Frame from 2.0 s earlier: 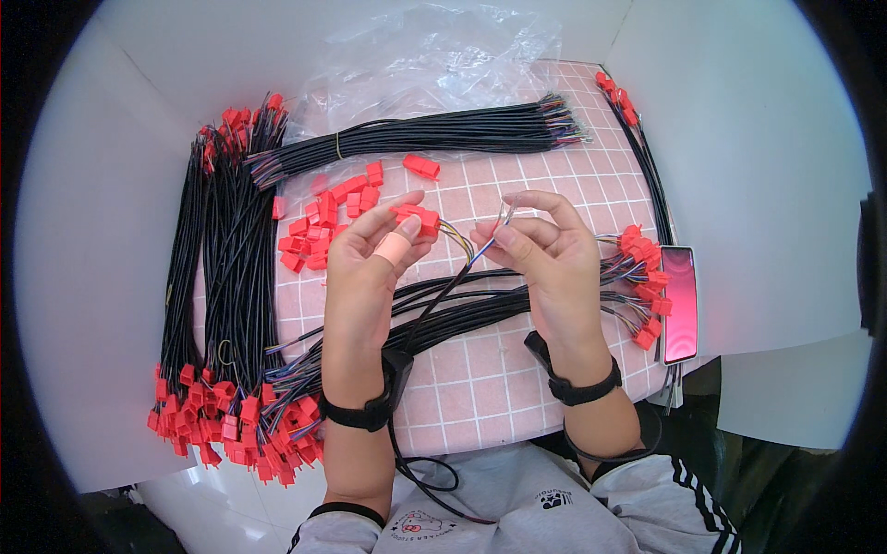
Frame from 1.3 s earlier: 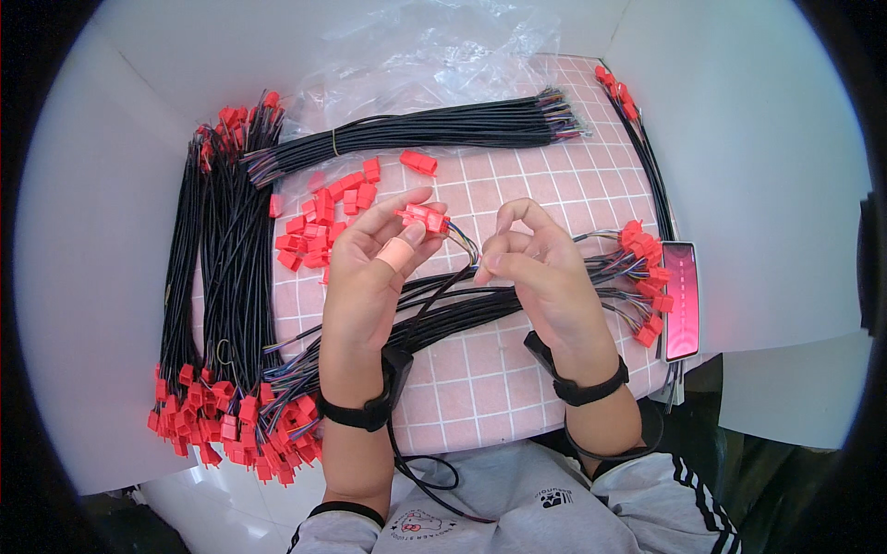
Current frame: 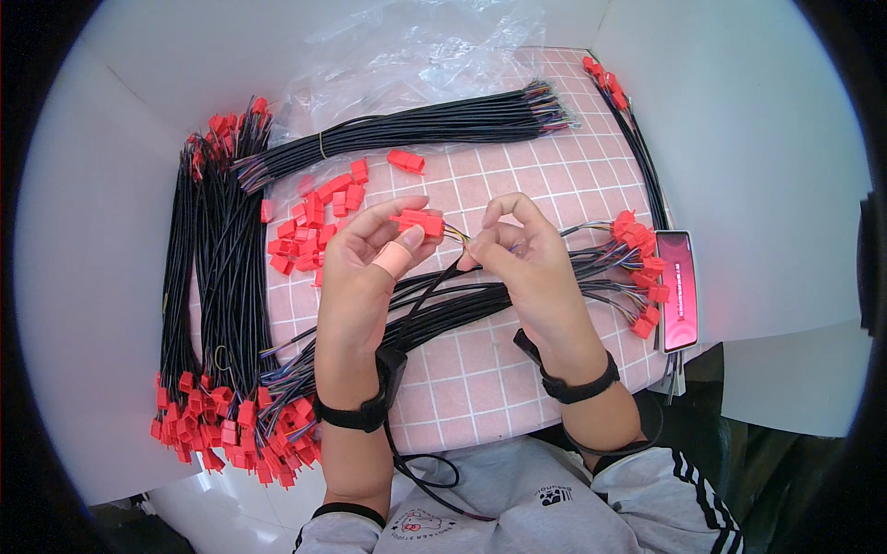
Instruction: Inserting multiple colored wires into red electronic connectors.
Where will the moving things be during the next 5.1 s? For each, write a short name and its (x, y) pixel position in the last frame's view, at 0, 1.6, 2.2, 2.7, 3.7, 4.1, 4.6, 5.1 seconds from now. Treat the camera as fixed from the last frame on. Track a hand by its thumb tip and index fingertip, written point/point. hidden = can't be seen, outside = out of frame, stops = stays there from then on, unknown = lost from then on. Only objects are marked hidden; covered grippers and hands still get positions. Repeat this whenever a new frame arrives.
red plastic connector housing: (421, 223) (425, 223) (433, 220) (423, 219) (430, 223) (430, 224) (407, 212) (409, 213)
left hand: (417, 228)/(419, 200) (421, 227)/(420, 202) (431, 225)/(430, 200) (421, 223)/(418, 198) (432, 233)/(431, 195) (427, 230)/(429, 197) (399, 216)/(402, 184) (403, 216)/(406, 183)
right hand: (475, 241)/(485, 221) (463, 242)/(470, 226) (462, 235)/(473, 224) (457, 235)/(461, 222) (468, 237)/(474, 217) (468, 239)/(467, 228) (457, 234)/(460, 223) (459, 235)/(448, 239)

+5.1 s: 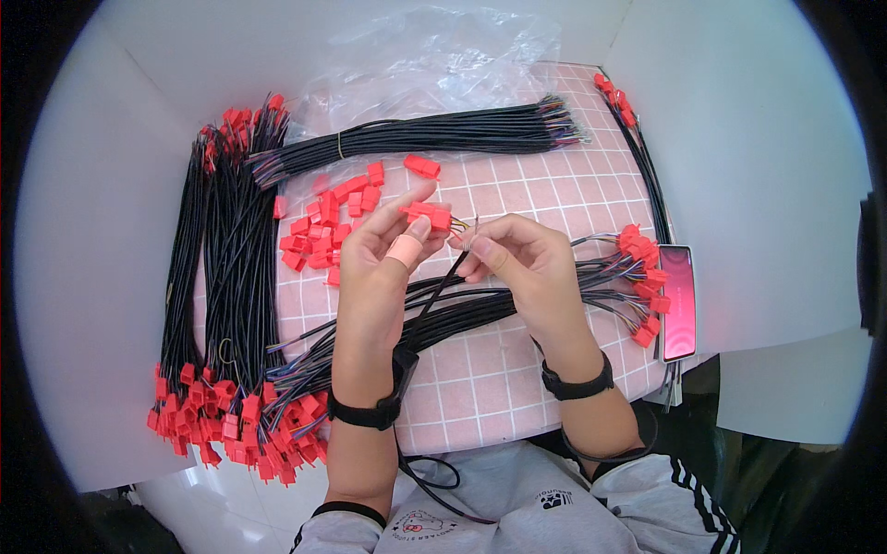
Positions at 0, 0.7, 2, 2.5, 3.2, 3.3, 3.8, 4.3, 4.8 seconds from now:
red plastic connector housing: (430, 216) (446, 224) (448, 236) (458, 231) (451, 228) stops
black cable with colored wires: (442, 284) (446, 286) (460, 286) (462, 282) (465, 284) stops
left hand: (425, 218)/(427, 187) (441, 230)/(446, 186) (449, 235)/(449, 213) (460, 237)/(459, 199) (452, 236)/(453, 200) (453, 233)/(452, 199) (448, 232)/(451, 202) (440, 230)/(445, 197) (447, 231)/(450, 195)
right hand: (478, 239)/(467, 243) (475, 260)/(474, 268) (488, 245)/(493, 240) (491, 241)/(496, 235) stops

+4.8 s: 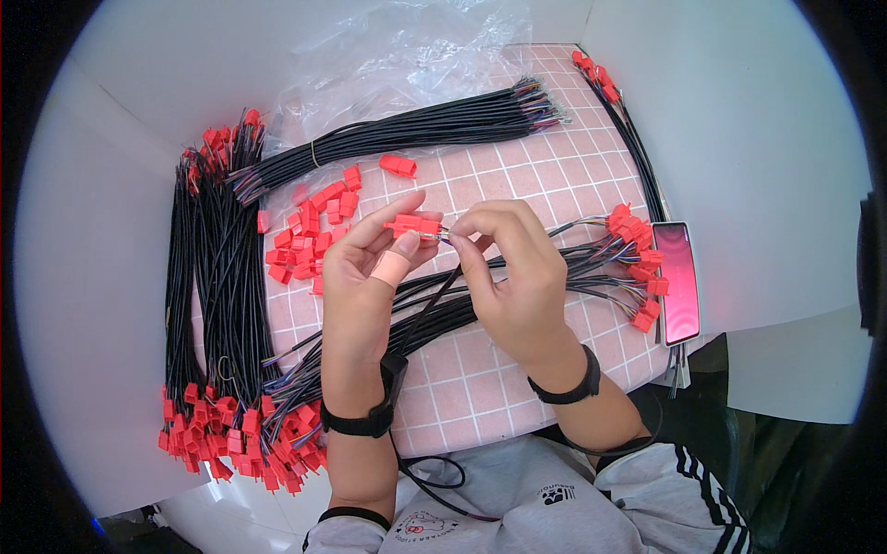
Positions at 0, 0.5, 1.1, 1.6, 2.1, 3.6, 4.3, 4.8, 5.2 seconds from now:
red plastic connector housing: (417, 227) (419, 229) (422, 232) (418, 228) (399, 219) (422, 246) (415, 228) (432, 245) (438, 243)
black cable with colored wires: (442, 291) (436, 287) (436, 289) (440, 292) (434, 289) (438, 341) (443, 317) (446, 329) (454, 324)
right hand: (464, 240)/(469, 226) (465, 237)/(470, 226) (463, 241)/(468, 228) (452, 244)/(454, 223) (459, 249)/(470, 231) (486, 272)/(460, 267) (456, 270)/(447, 249) (459, 258)/(443, 249) (479, 256)/(459, 236)

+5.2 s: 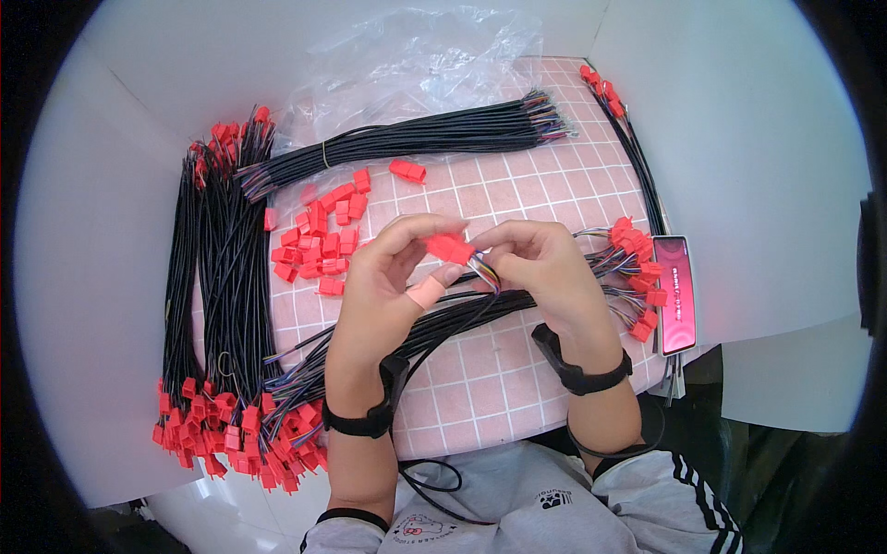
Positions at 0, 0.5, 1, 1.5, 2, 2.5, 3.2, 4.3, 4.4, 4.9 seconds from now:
red plastic connector housing: (449, 248) (446, 250) (428, 241) (425, 239) (427, 244) (427, 242) (428, 243) (427, 249) stops
black cable with colored wires: (462, 327) (459, 326) (455, 330) (451, 329) (450, 327) (450, 329) stops
left hand: (451, 270)/(456, 221) (442, 260)/(447, 228) (428, 246)/(431, 218) (423, 235)/(427, 217) (433, 244)/(428, 220) (420, 243)/(421, 217) (414, 247)/(424, 215) (405, 235)/(421, 224) (410, 240)/(422, 222) (416, 262)/(417, 222)
right hand: (487, 262)/(468, 242) (477, 248)/(469, 239) (486, 248)/(484, 238) (482, 264)/(480, 251) (479, 272)/(485, 261) (480, 276)/(485, 262) (476, 285)/(484, 271) (476, 276)/(479, 264) (474, 275)/(476, 265) (465, 291)/(455, 281)

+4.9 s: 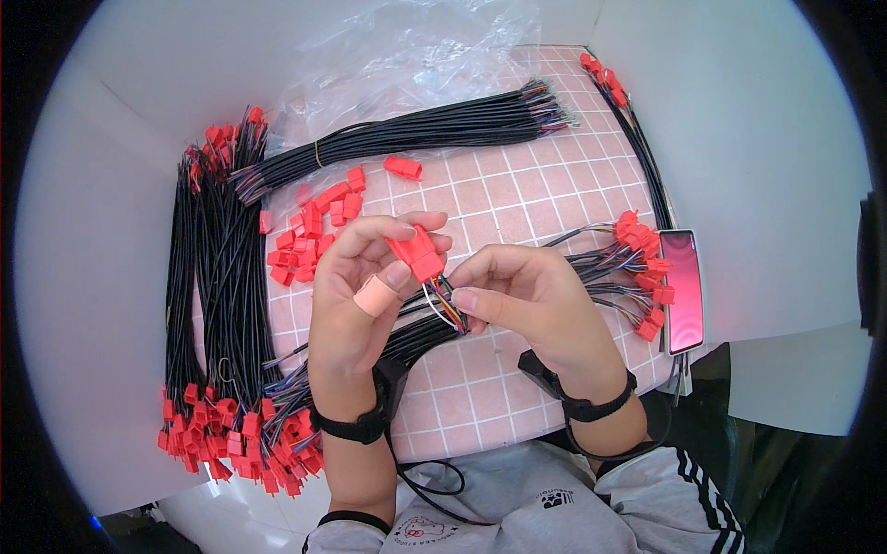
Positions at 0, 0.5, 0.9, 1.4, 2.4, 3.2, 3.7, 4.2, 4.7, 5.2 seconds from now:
left hand: (407, 267)/(408, 225) (401, 269)/(400, 233) (414, 253)/(408, 221) (402, 241)/(415, 222) (401, 249)/(425, 232) (395, 235)/(410, 213) (395, 234)/(410, 212) (409, 243)/(416, 216) (409, 241)/(414, 215) (418, 244)/(419, 221)
right hand: (459, 298)/(450, 286) (460, 292)/(455, 280) (473, 274)/(479, 262) (465, 290)/(462, 267) (456, 300)/(445, 293) (471, 270)/(469, 265) (479, 265)/(486, 253) (470, 281)/(476, 266) (468, 275)/(467, 257) (471, 275)/(472, 259)

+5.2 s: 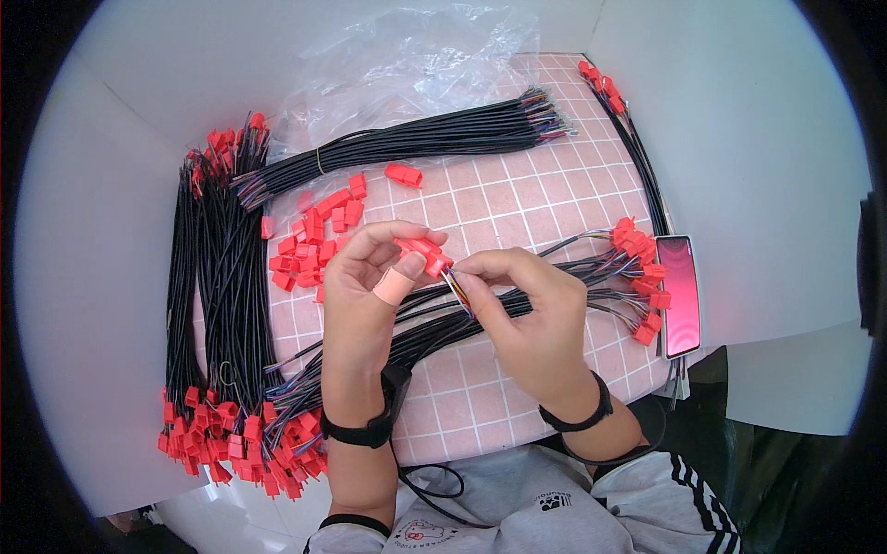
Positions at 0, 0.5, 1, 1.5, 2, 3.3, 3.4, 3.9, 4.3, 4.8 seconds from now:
red plastic connector housing: (427, 256) (428, 255) (424, 257) (420, 248) (425, 249) (433, 256) (435, 256) (450, 265) (422, 252) (422, 252)
black cable with colored wires: (445, 338) (447, 336) (446, 340) (449, 331) (449, 328) (437, 315) (437, 315) (441, 308) (443, 325) (437, 324)
left hand: (419, 251)/(421, 228) (413, 254)/(417, 227) (417, 252)/(419, 229) (410, 250)/(408, 223) (416, 260)/(409, 235) (431, 272)/(417, 247) (434, 274)/(419, 251) (452, 289)/(449, 268) (423, 248)/(415, 229) (422, 247)/(416, 230)

